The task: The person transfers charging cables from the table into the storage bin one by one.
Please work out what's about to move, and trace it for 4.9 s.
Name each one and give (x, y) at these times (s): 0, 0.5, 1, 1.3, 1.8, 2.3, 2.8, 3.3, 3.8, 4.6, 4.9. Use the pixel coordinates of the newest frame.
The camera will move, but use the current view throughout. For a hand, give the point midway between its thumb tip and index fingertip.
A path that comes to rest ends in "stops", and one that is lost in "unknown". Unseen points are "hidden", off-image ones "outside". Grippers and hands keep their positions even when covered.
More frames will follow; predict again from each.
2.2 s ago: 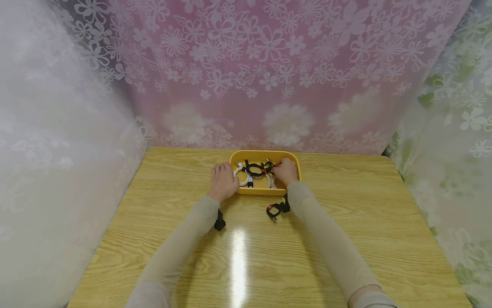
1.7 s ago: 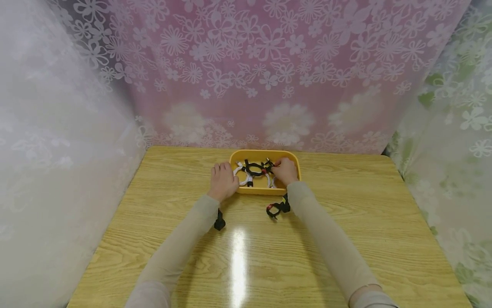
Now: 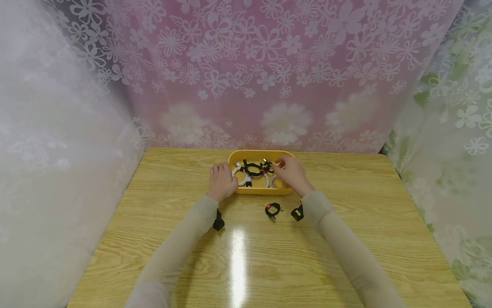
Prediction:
right hand: (278, 164) (280, 176) (283, 191) (284, 197) (283, 201) (281, 204) (282, 204) (282, 204) (282, 205) (283, 202) (284, 198)

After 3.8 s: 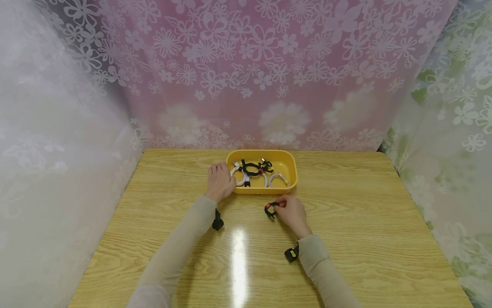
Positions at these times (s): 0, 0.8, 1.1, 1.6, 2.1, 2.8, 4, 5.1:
coiled black cable with red ties: (271, 210) (271, 206) (273, 203) (274, 197) (277, 193) (279, 179) (279, 165) (278, 167)
right hand: (280, 204) (282, 201) (283, 198) (284, 192) (285, 184) (287, 171) (288, 158) (286, 161)

